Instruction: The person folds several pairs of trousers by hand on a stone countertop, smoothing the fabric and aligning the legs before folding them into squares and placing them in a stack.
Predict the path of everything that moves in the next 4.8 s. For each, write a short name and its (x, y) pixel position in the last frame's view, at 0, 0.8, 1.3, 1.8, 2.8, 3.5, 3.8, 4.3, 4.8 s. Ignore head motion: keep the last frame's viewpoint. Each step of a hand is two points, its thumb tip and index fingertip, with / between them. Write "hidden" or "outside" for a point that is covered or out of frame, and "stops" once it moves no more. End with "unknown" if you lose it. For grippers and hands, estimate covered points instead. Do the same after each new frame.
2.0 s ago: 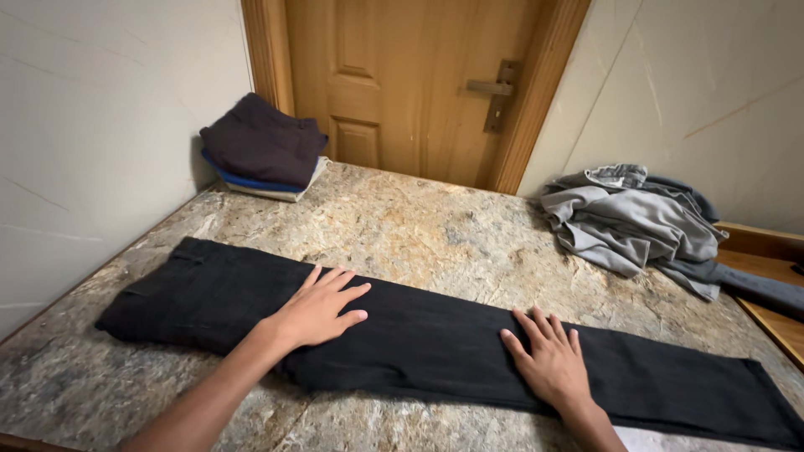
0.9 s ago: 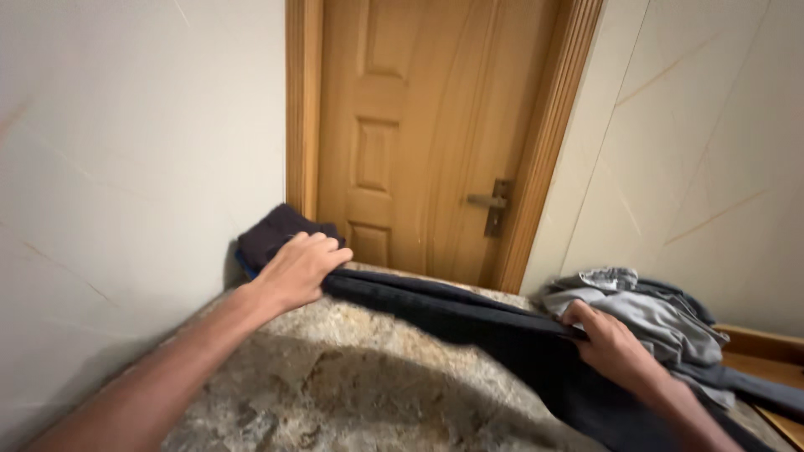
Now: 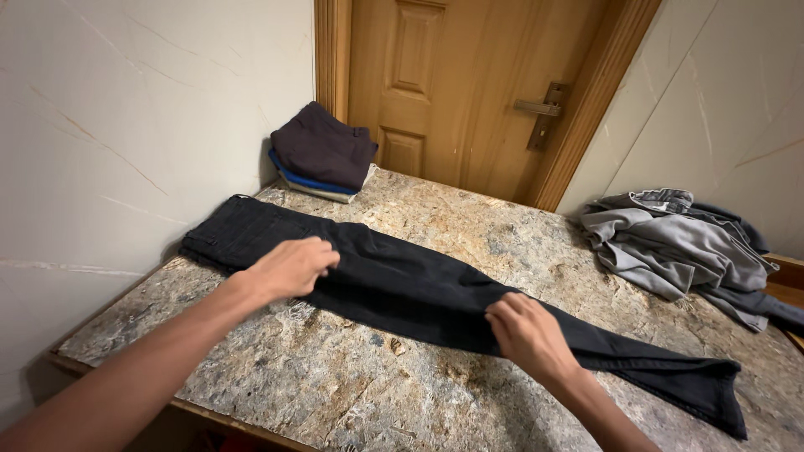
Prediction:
black trousers: (415, 291) (430, 298) (508, 299) (489, 316) (489, 316) (489, 316) (493, 333) (488, 338) (433, 297)
left hand: (321, 277)/(325, 278) (497, 315)/(494, 305) (506, 335)/(506, 304) (522, 343)/(516, 328) (486, 337)/(482, 330) (438, 331)/(430, 296) (411, 273)/(416, 261) (433, 291)/(441, 279) (358, 285)/(361, 258)
right hand: (487, 321)/(488, 319) (702, 390)/(676, 352) (796, 411)/(776, 389) (713, 410)/(697, 390) (665, 384)/(661, 379) (567, 332)/(580, 318) (534, 329)/(546, 309) (469, 336)/(477, 307) (413, 308)/(432, 284)

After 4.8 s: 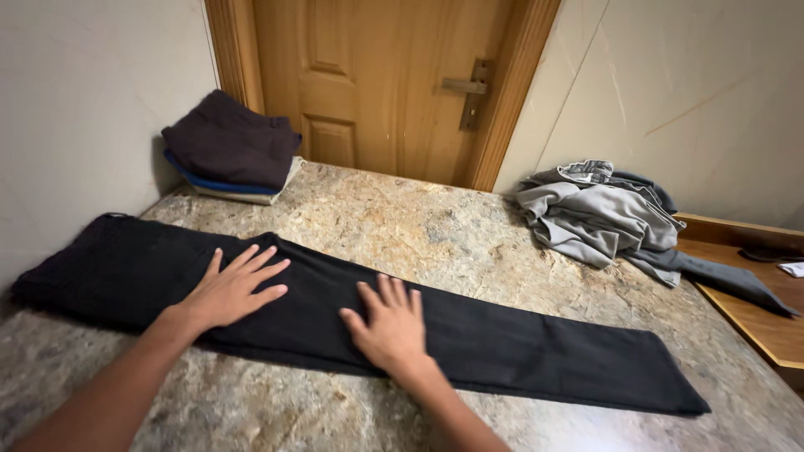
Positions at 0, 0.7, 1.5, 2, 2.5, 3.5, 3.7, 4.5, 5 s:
black trousers: (345, 316) (345, 316) (404, 301) (350, 300) (295, 284) (278, 282) (284, 270) (289, 275) (334, 281)
left hand: (281, 292)/(284, 261) (449, 321)/(435, 279) (547, 348)/(543, 316) (527, 261)/(515, 275) (426, 310)/(432, 287) (397, 226)/(421, 239) (348, 218)/(368, 233) (383, 300)/(375, 267) (430, 301)/(414, 265)
right hand: (344, 310)/(365, 280) (506, 313)/(524, 294) (635, 348)/(643, 366) (551, 250)/(561, 250) (510, 309)/(535, 325) (403, 199)/(410, 210) (357, 213)/(366, 227) (395, 301)/(405, 274) (485, 295)/(493, 306)

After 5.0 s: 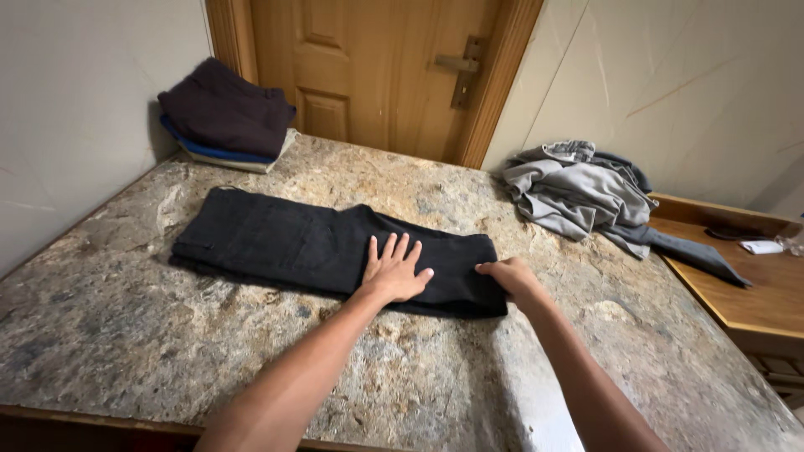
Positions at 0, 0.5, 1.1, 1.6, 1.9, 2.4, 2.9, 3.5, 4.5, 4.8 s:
black trousers: (342, 254) (353, 272) (358, 263) (336, 266) (317, 221) (295, 251) (314, 250) (321, 249) (303, 219) (263, 132)
left hand: (431, 272)/(416, 241) (411, 255)/(408, 256) (277, 259)/(262, 254) (252, 251)/(254, 249) (256, 177)/(233, 157) (273, 161)/(271, 158) (240, 292)/(238, 275) (240, 266)/(245, 247) (272, 202)/(246, 171) (231, 109)/(236, 89)
right hand: (481, 269)/(489, 280) (380, 181)/(386, 187) (279, 239)/(295, 230) (251, 300)/(262, 277) (306, 261)/(314, 217) (340, 209)/(353, 227) (270, 266)/(236, 237) (261, 281)/(252, 230) (323, 203)/(360, 192) (284, 127)/(309, 102)

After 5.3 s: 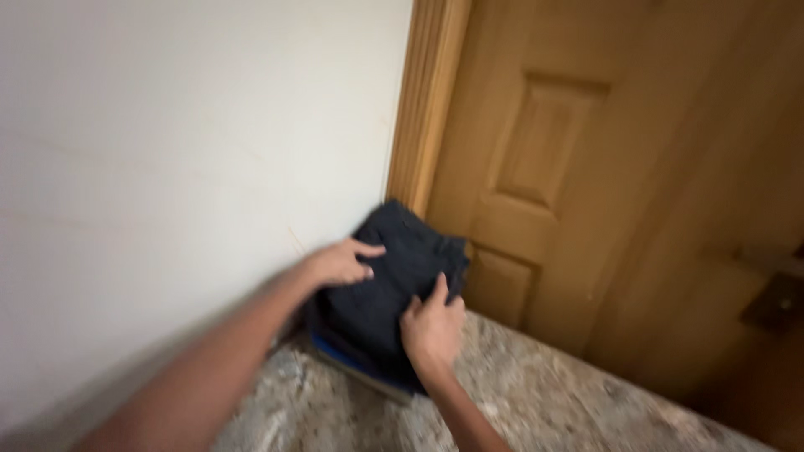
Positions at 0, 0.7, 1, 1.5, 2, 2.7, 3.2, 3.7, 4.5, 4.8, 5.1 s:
black trousers: (392, 282) (377, 316) stops
left hand: (369, 275)/(382, 254) (515, 364)/(502, 314) outside/(789, 426) outside outside outside outside outside outside outside outside
right hand: (415, 301)/(445, 279) (542, 384)/(575, 342) outside outside outside outside outside outside unknown

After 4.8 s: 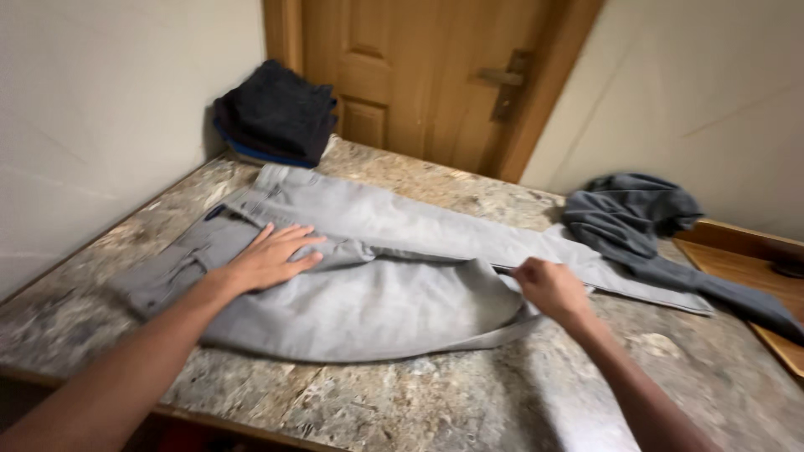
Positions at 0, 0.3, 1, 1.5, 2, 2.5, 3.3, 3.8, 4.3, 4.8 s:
light grey jeans: (371, 274) (384, 262) (397, 286) (403, 285) (403, 285) (362, 272) (373, 279) (372, 278) (357, 275) (355, 272)
left hand: (317, 260)/(321, 239) (329, 254)/(339, 227) (481, 315)/(482, 286) (386, 271)/(380, 241) (277, 252)/(269, 238) (230, 250)/(225, 243) (286, 253)/(278, 253) (233, 250)/(237, 257) (221, 245)/(216, 233) (222, 236)/(227, 230)
right hand: (515, 277)/(520, 273) (538, 294)/(558, 272) (576, 365)/(592, 338) (600, 320)/(622, 304) (318, 230)/(321, 220) (284, 228)/(287, 231) (289, 228)/(289, 232) (292, 231)/(292, 236) (245, 239)/(253, 229) (239, 224)/(241, 225)

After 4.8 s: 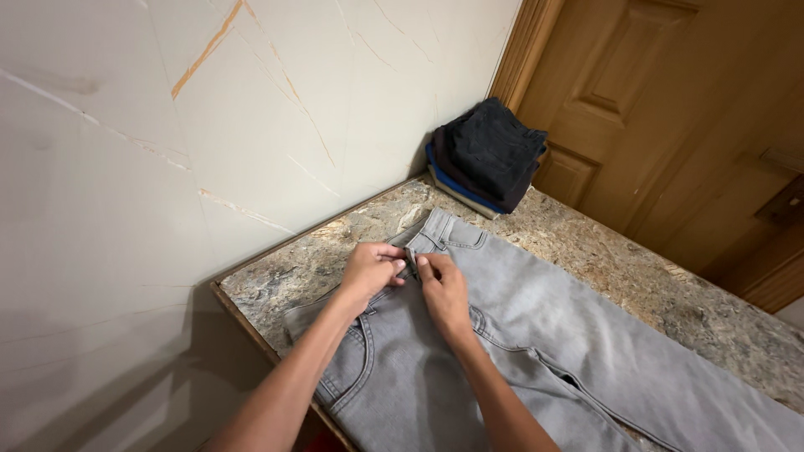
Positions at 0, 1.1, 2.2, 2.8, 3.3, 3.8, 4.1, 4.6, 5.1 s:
light grey jeans: (515, 352) (518, 360) (548, 427) (526, 338) (561, 382) (601, 397) (568, 384) (544, 409) (529, 396)
left hand: (401, 260)/(407, 256) (397, 269)/(392, 253) (319, 325)/(333, 321) (429, 205)/(421, 202) (503, 294)/(501, 281) (552, 363)/(529, 309) (488, 328)/(484, 283) (466, 310)/(465, 282) outside
right hand: (423, 258)/(422, 257) (408, 278)/(408, 268) (311, 421)/(354, 349) (667, 348)/(653, 337) (604, 338)/(608, 341) (675, 405)/(687, 412) (638, 417)/(649, 423) outside outside

